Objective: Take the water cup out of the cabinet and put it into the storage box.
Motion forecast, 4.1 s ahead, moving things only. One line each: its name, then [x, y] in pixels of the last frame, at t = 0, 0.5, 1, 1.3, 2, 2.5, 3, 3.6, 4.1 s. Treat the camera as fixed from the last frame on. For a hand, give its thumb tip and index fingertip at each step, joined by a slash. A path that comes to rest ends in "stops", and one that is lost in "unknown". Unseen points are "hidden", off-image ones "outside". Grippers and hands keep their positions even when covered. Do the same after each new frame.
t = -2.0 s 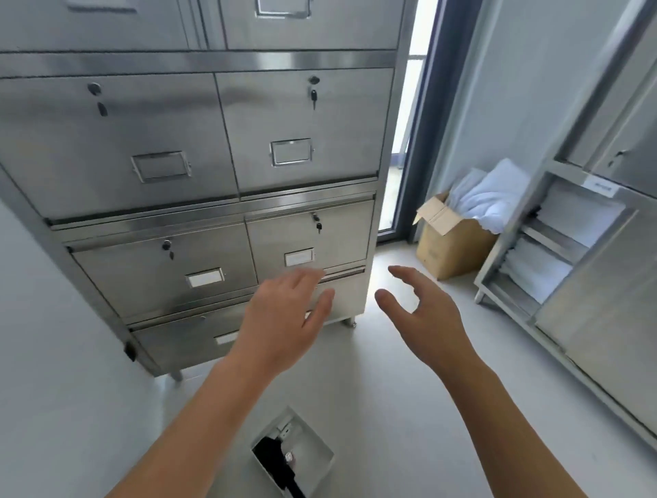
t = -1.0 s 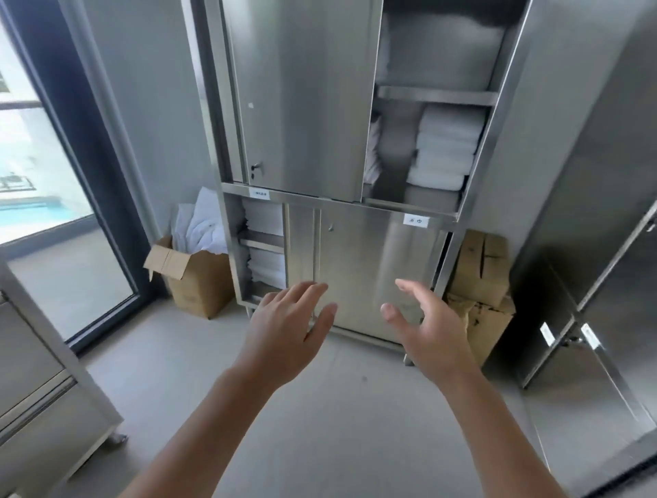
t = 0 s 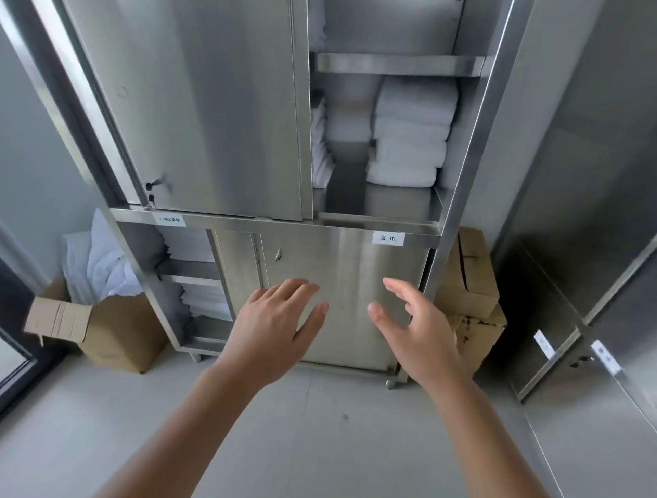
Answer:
steel sliding cabinet door with small red sticker: [205, 103] [205, 103] [205, 103] [205, 103] [205, 103] [205, 103] [218, 70] [282, 78] [338, 79]
left hand: [323, 305]/[315, 293] [324, 204]/[315, 208] [309, 158]/[307, 165] [308, 148]/[306, 153] [321, 142]/[315, 145] [324, 142]/[313, 139] [334, 149]/[319, 137] [381, 155]/[368, 139] [431, 163]/[420, 145]
right hand: [374, 304]/[383, 276] [361, 201]/[365, 186] [340, 164]/[347, 152] [333, 151]/[341, 140] [353, 135]/[356, 123] [361, 152]/[364, 139] [363, 164]/[367, 153] [401, 163]/[409, 152] [452, 166]/[463, 155]

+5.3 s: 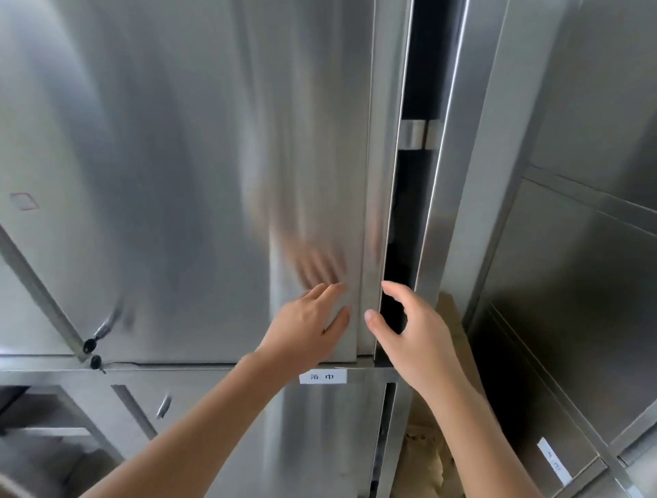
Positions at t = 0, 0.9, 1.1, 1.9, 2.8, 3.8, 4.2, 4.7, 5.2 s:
steel sliding cabinet door with small red sticker: [205, 169] [131, 204] [131, 204] [131, 204] hidden hidden hidden hidden hidden
left hand: [347, 309]/[345, 289] outside outside [126, 492]/[149, 463] outside unknown
right hand: [369, 310]/[383, 278] outside outside outside/[267, 453] unknown

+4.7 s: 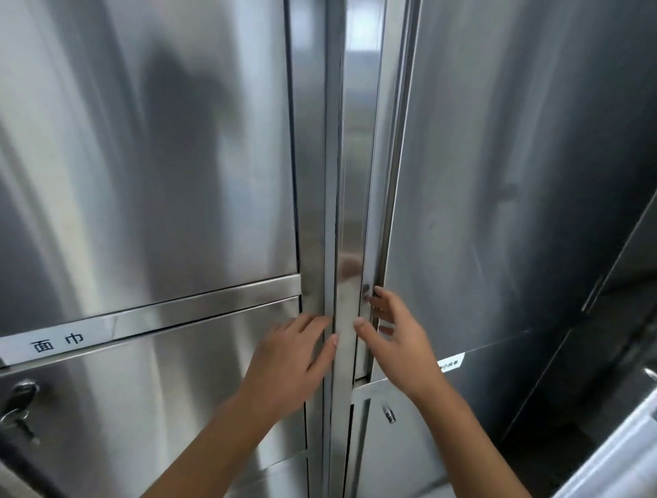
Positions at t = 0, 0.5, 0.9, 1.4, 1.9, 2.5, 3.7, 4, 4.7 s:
steel sliding cabinet door with hanging keys: [503, 169] [503, 169] [503, 169] [540, 166] [569, 164] [638, 158] outside [652, 174] [652, 174]
left hand: [335, 333]/[334, 322] [340, 327]/[341, 312] [404, 321]/[393, 284] [419, 311]/[385, 273] [450, 302]/[411, 267] [525, 290]/[496, 257] [583, 282]/[582, 261] [583, 290]/[575, 273] [501, 267]/[493, 264]
right hand: [356, 319]/[371, 287] [369, 313]/[390, 279] [431, 326]/[450, 292] [453, 322]/[457, 291] [498, 314]/[480, 285] [564, 306]/[563, 278] [615, 291]/[634, 270] [619, 296]/[637, 277] [532, 281]/[535, 265]

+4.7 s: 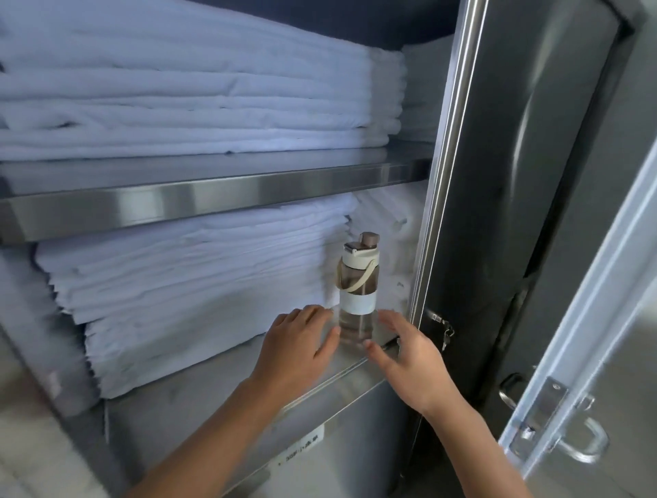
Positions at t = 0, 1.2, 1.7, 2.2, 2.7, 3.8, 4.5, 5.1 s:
clear water bottle with cream lid and brown cap: [358, 291] [359, 282] [355, 283] [340, 303] [429, 392] hidden hidden outside
left hand: [332, 326]/[330, 319] [333, 296]/[329, 293] [330, 292]/[325, 288] [290, 315]/[288, 307] [358, 393]/[358, 383] unknown
right hand: [366, 342]/[372, 316] [346, 299]/[366, 278] [342, 298]/[360, 283] [328, 324]/[346, 300] [399, 419]/[432, 395] unknown

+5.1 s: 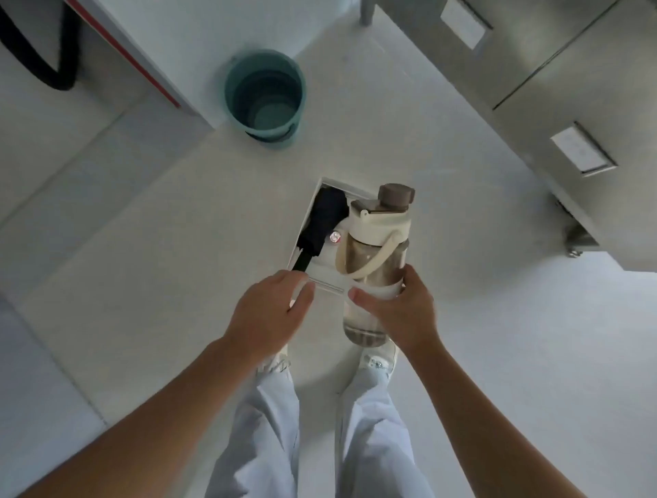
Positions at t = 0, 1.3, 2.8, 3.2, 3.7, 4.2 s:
clear water bottle with cream lid and brown cap: [375, 265] [341, 240] [368, 270] [368, 270] hidden hidden
left hand: [309, 283]/[311, 278] [309, 256]/[310, 259] [394, 144]/[375, 131] unknown
right hand: [351, 292]/[381, 275] [339, 253]/[362, 233] [458, 166]/[478, 129] unknown

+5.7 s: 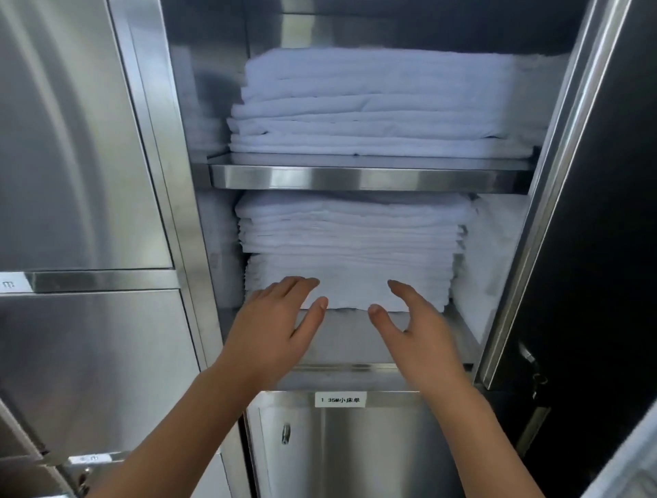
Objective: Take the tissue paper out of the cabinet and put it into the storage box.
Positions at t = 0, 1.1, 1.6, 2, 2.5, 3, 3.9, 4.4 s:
steel sliding cabinet door with hanging keys: [590, 216] [590, 216] [590, 216] [590, 216] [590, 216] [590, 216] [561, 234] [483, 231]
left hand: [321, 300]/[320, 282] [320, 79]/[341, 73] [283, 55]/[308, 50] [299, 162]/[320, 158] [319, 313]/[328, 305] [389, 328]/[391, 322] [394, 318]/[390, 315] [343, 322]/[342, 317]
right hand: [375, 302]/[390, 277] [379, 84]/[424, 51] [344, 39]/outside [349, 159]/[398, 126] [358, 308]/[388, 299] [436, 331]/[455, 324] [457, 324]/[478, 312] [390, 331]/[405, 314]

